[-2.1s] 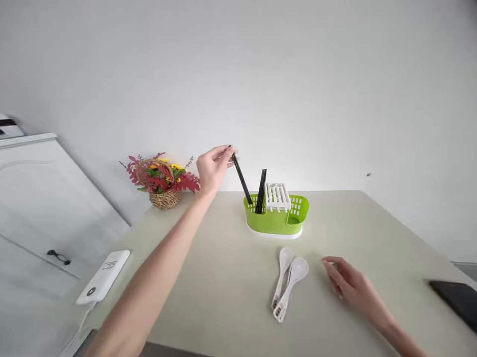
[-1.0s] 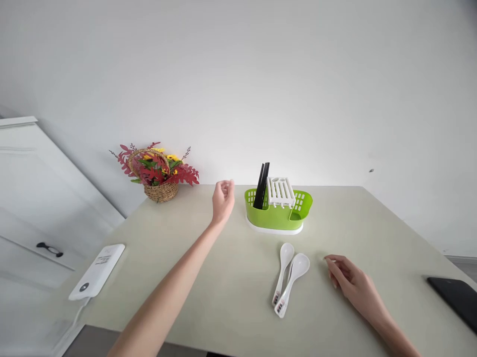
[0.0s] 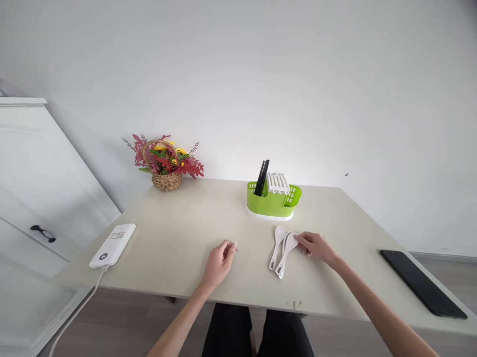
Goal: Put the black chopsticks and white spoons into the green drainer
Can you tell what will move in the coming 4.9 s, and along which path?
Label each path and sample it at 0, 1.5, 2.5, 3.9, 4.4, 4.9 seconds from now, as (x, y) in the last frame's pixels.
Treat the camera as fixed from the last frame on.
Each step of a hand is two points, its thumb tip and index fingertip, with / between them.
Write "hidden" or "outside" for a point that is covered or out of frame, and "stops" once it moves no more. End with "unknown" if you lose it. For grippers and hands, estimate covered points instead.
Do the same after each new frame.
white spoon: (286, 253) (250, 171) (249, 184) stops
white spoon: hidden (285, 251) (285, 251) (289, 237) (273, 194) (256, 185)
left hand: (238, 245)/(235, 257) (247, 164)/(246, 166) (238, 183)/(238, 178) (296, 251)/(300, 246) (277, 178)/(269, 177) (252, 174)/(245, 174)
right hand: (294, 236)/(298, 246) (328, 247)/(325, 249) (326, 252)/(324, 254) stops

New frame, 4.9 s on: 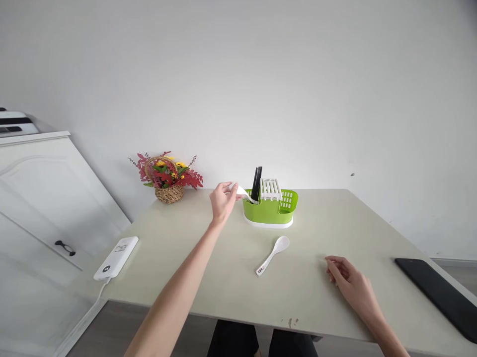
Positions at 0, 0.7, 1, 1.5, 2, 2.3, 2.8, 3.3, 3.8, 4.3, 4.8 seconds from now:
green utensil drainer: (270, 207) (270, 207) (270, 207) (270, 207) (270, 207) (270, 207) (270, 207) (270, 207) (270, 207) (268, 209) (302, 204)
white spoon: (274, 254) (274, 254) (274, 254) (274, 254) (288, 243) (254, 203) (247, 190) (251, 201) (315, 197) stops
left hand: (240, 184)/(235, 184) (246, 193)/(243, 194) (243, 191)/(242, 194) (273, 235)/(267, 229) (283, 252)/(287, 244) (259, 207)/(254, 194) (248, 188)/(243, 183) (252, 203)/(250, 197) (231, 214)/(227, 210) (226, 230)/(224, 227) (216, 228)/(215, 233)
right hand: (329, 263)/(326, 263) (328, 262)/(327, 263) (327, 263)/(327, 263) (327, 265)/(327, 264) (328, 266)/(328, 264) (328, 266)/(328, 264) (327, 265)/(327, 264) (329, 264)/(329, 265) (313, 253)/(314, 248) (277, 223)/(281, 211) (313, 217)/(319, 212)

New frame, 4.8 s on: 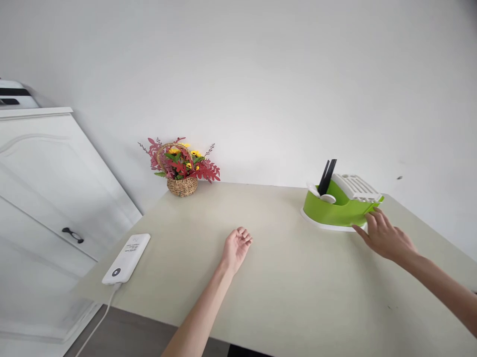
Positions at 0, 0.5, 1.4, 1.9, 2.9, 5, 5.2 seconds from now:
green utensil drainer: (341, 207) (361, 207) (361, 205) (361, 205) (361, 205) (353, 208) (335, 209)
left hand: (243, 230)/(240, 236) (239, 231)/(233, 238) (250, 237)/(233, 241) (245, 228)/(232, 239) (240, 228)/(230, 243) (269, 268)/(264, 270) (269, 268)/(265, 270)
right hand: (356, 224)/(361, 218) (385, 232)/(394, 213) (364, 252)/(371, 241) (364, 251)/(372, 241) (367, 252)/(371, 242) (368, 229)/(376, 213) (349, 234)/(357, 213)

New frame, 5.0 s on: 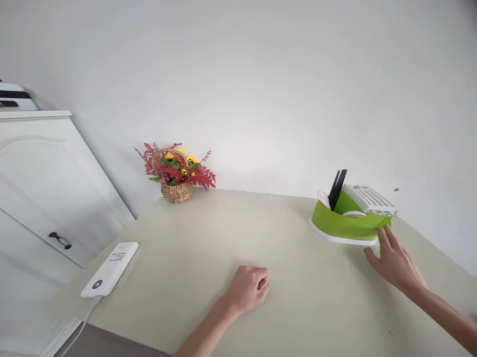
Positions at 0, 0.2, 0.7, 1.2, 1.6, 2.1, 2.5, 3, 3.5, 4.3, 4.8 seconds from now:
green utensil drainer: (350, 220) (332, 220) (295, 234) (293, 238) stops
bunch of black chopsticks: (337, 189) (337, 189) (337, 189) (337, 189) (337, 189) (337, 189) (337, 189) (266, 206) (267, 210) (239, 171) (186, 247)
white spoon: (354, 214) (354, 214) (354, 214) (354, 214) (270, 231) (257, 223) (254, 214) (257, 223) stops
left hand: (261, 283)/(256, 286) (261, 283)/(257, 286) (260, 279)/(254, 283) (259, 257)/(259, 255) (285, 243)/(284, 233) (266, 227)/(270, 226) (261, 210)/(263, 204) (294, 184)/(274, 177) (287, 193)/(288, 197) (215, 143)/(216, 141) (201, 211)/(201, 211)
right hand: (366, 243)/(374, 226) (346, 247)/(354, 225) (311, 269)/(314, 242) (335, 294)/(333, 266) (340, 290)/(340, 268) (343, 288)/(342, 270) (343, 287)/(341, 271) (343, 288)/(339, 273) (342, 288)/(338, 275) (342, 290)/(339, 277) (341, 293)/(339, 279)

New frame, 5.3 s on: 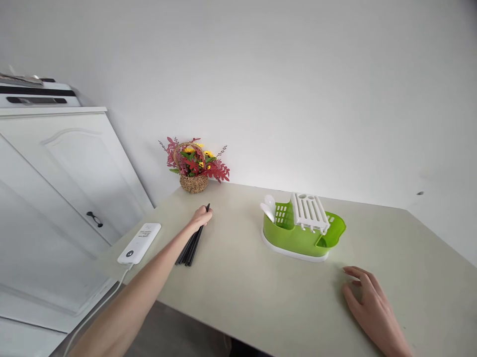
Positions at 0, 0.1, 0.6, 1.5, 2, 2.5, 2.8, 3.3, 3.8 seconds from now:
bunch of black chopsticks: (193, 241) (193, 242) (199, 247) (216, 231) stops
white spoon: (269, 204) (269, 204) (269, 204) (269, 204) (274, 205) (277, 206) (278, 206) (282, 206) (286, 204)
white spoon: (267, 209) (267, 209) (267, 209) (267, 209) (274, 207) (275, 207) (276, 207) (278, 207) (280, 206)
white spoon: (267, 212) (267, 212) (267, 212) (267, 212) (273, 208) (274, 208) (275, 209) (277, 209) (279, 207)
left hand: (215, 209)/(212, 212) (213, 211)/(211, 213) (216, 216)/(215, 214) (262, 197)/(259, 192) (292, 215)/(286, 202) (285, 214)/(286, 206) (284, 211)/(285, 207) (282, 206)/(284, 209) (285, 204)/(285, 209)

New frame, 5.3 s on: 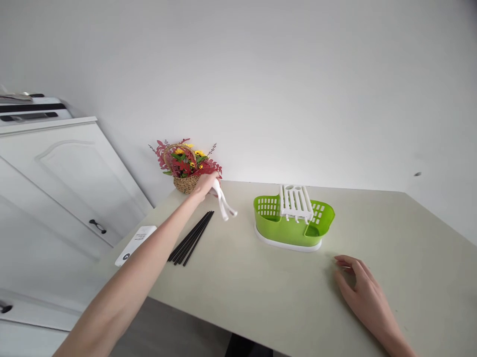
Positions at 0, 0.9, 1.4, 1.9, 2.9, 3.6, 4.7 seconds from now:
green utensil drainer: (292, 222) (292, 222) (292, 222) (293, 222) (228, 194) (223, 194) (223, 194)
white spoon: (224, 201) (207, 247) (208, 233) stops
white spoon: (222, 203) (210, 251) (209, 247) stops
white spoon: (227, 203) (212, 240) (221, 239) stops
left hand: (222, 176)/(221, 182) (231, 220)/(226, 224) (235, 212)/(224, 207) (321, 228)/(311, 197) (226, 185)/(227, 171) (256, 278)/(252, 288) (252, 274)/(246, 290)

